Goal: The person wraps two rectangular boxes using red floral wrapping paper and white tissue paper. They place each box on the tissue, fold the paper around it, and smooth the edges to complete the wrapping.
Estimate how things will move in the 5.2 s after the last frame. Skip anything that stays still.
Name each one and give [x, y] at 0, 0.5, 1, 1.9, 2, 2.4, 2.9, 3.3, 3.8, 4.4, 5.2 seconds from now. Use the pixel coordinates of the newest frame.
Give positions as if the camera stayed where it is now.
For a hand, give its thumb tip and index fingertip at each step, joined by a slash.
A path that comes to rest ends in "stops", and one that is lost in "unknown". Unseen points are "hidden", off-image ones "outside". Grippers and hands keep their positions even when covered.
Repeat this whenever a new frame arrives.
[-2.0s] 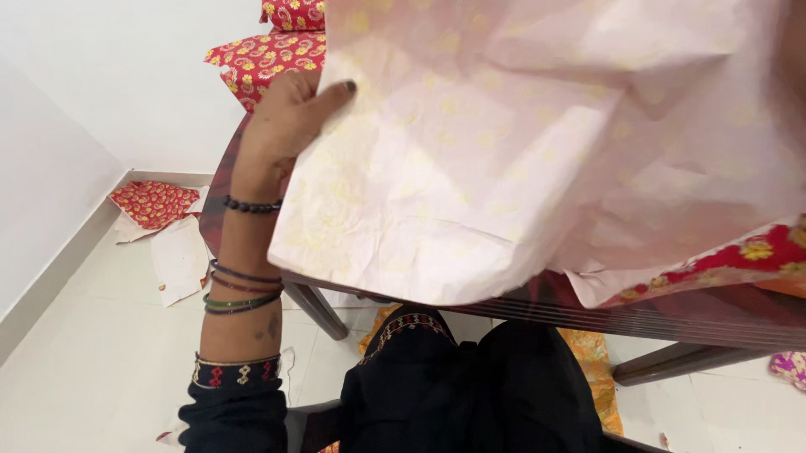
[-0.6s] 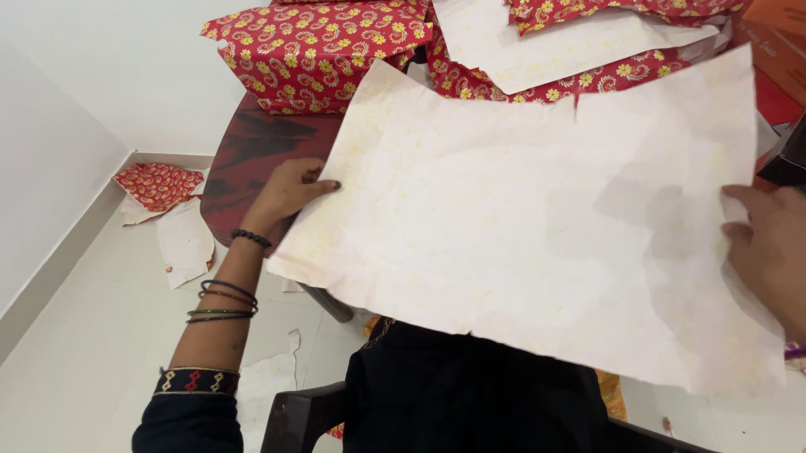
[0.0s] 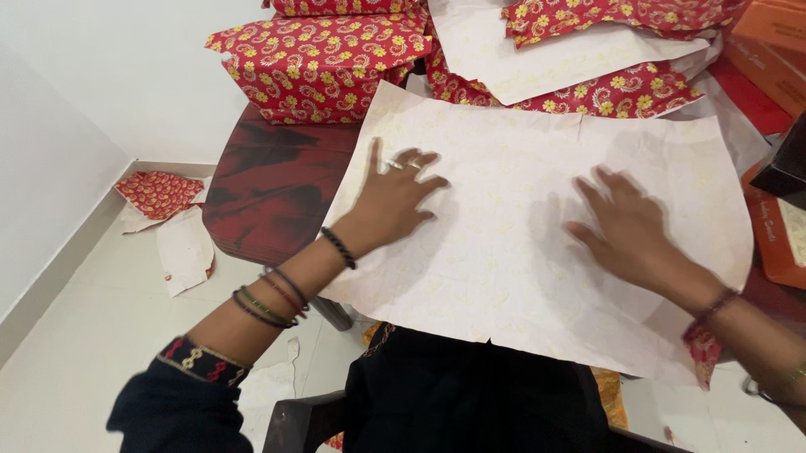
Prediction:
red floral wrapping paper sheet with white back: [535, 226] [555, 229] stops
cream and orange sweets box: [774, 23] [774, 23] [774, 23] [774, 23] [774, 23] [774, 23] [739, 1] outside [688, 15] [491, 155] [449, 207]
left hand: [433, 222]/[444, 183] [471, 268]/[481, 214] [465, 228]/[468, 194] [548, 205]/[541, 188] [546, 205]/[543, 182] [544, 207]/[547, 180] [544, 199]/[547, 176] [542, 201]/[543, 178] [535, 198]/[538, 177] [456, 197]/[467, 176] [433, 205]/[424, 180]
right hand: [567, 227]/[577, 177] [452, 266]/[448, 224] [546, 201]/[547, 172] [594, 194]/[595, 168] [595, 195]/[596, 168] [637, 116]/[659, 91] [721, 28]/[727, 15] [703, 20]/[689, 33] [698, 63]/[693, 33] [575, 256]/[567, 256] [530, 279]/[525, 274]

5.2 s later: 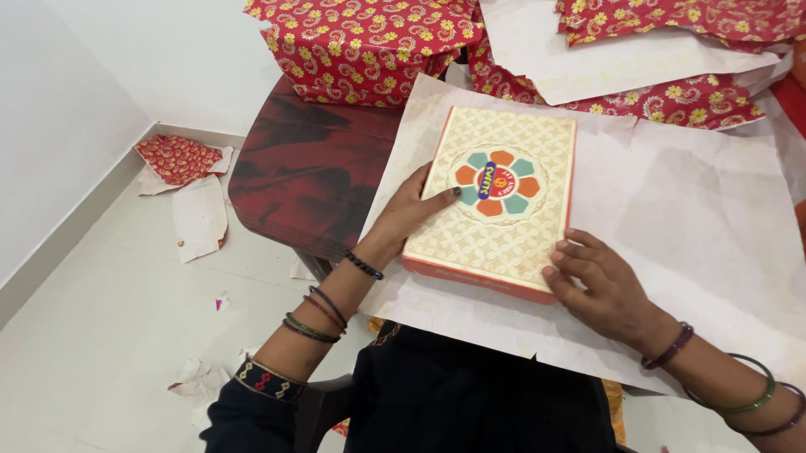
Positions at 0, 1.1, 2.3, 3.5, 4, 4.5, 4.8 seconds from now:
cream and orange sweets box: [495, 198] [504, 198] [505, 203] [508, 200] [508, 201] [509, 201] [516, 205]
left hand: [457, 194]/[448, 168] [463, 200]/[448, 160] [387, 204]/[369, 188] [417, 149]/[417, 113] [448, 148]/[450, 117] [458, 108]/[468, 94] [483, 150]/[470, 121]
right hand: [550, 278]/[547, 273] [533, 303]/[553, 226] [531, 305]/[553, 238] stops

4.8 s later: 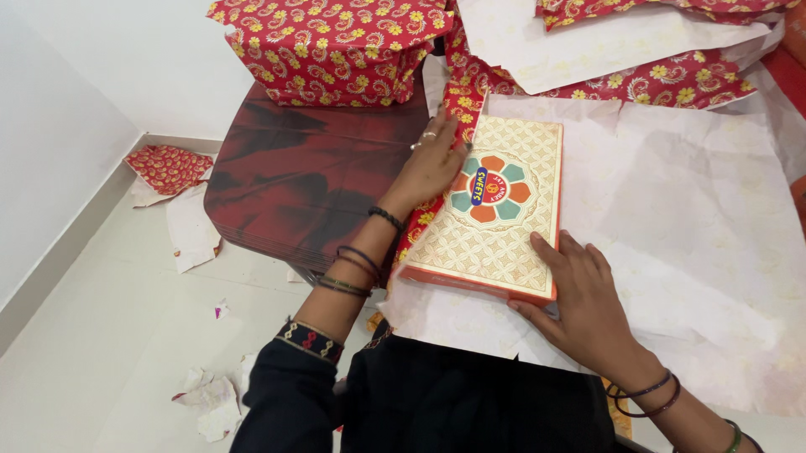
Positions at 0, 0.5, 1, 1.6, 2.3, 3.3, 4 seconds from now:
red floral wrapping paper sheet with white back: [586, 229] [576, 231] [570, 233] [569, 228] [564, 224] stops
left hand: [465, 145]/[451, 115] [447, 232]/[445, 189] [445, 295]/[427, 229] [403, 258]/[419, 237] [413, 284]/[432, 251] [426, 288]/[448, 251] [421, 272]/[444, 217]
right hand: [514, 305]/[538, 236] [515, 307]/[539, 238] [515, 311]/[539, 239] [518, 314]/[545, 243] [528, 313]/[549, 245] [536, 310]/[557, 247] [537, 309]/[559, 247]

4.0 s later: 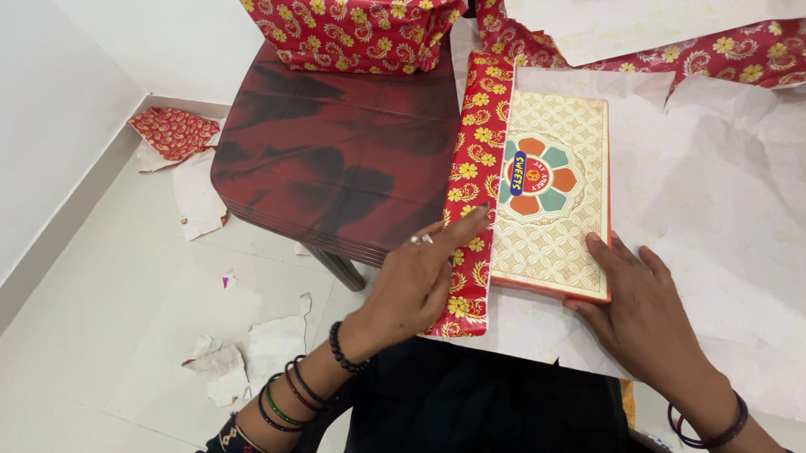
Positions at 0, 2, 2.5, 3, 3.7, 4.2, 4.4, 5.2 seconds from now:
red floral wrapping paper sheet with white back: [620, 214] [636, 221] [640, 220] [637, 218] [530, 195] [523, 197] [521, 204] [520, 204]
left hand: [448, 263]/[477, 204] [477, 261]/[487, 186] [473, 262]/[487, 187] [473, 266]/[488, 188] [469, 244]/[482, 194] [461, 219]/[482, 192] [458, 220]/[477, 192] [461, 226]/[478, 198]
right hand: [568, 305]/[597, 239] outside unknown

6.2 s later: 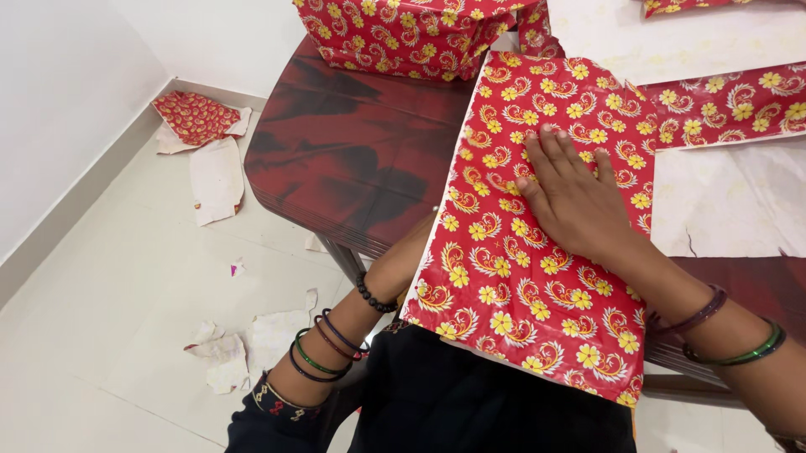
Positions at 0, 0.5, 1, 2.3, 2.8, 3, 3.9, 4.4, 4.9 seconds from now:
red floral wrapping paper sheet with white back: [542, 220] [547, 218] [539, 223] [560, 229] [559, 234] [560, 231] [552, 226] [571, 222] [571, 225]
left hand: [485, 223]/[504, 207] [467, 236]/[482, 211] [447, 180]/[461, 146] [529, 280]/[485, 193] [529, 277]/[486, 193] [529, 278]/[485, 192] [513, 159]/[497, 161] [540, 165]/[513, 140] [529, 169]/[521, 149]
right hand: [521, 181]/[531, 137] [484, 191]/[503, 140] [472, 192]/[499, 140] [498, 141]/[498, 130] [501, 105]/[505, 105] [532, 89]/[536, 86] [633, 220]/[646, 188] [659, 224]/[669, 190] [658, 225]/[665, 189]

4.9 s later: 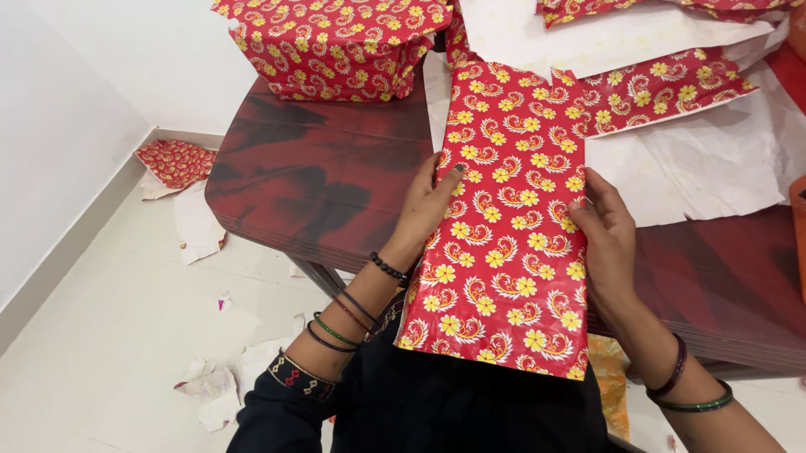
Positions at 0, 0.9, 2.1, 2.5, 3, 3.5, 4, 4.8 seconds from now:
left hand: [460, 168]/[456, 152] [429, 160]/[424, 154] [426, 163]/[411, 151] [430, 163]/[434, 153] [428, 172]/[434, 157] [430, 181]/[416, 144] [410, 209]/[420, 181] [422, 320]/[426, 211]
right hand: [575, 203]/[581, 171] [568, 208]/[573, 176] [562, 211]/[569, 180] [566, 209]/[574, 177] [567, 209]/[575, 176] [566, 207]/[574, 174] [588, 233]/[595, 199] [584, 338]/[578, 255]

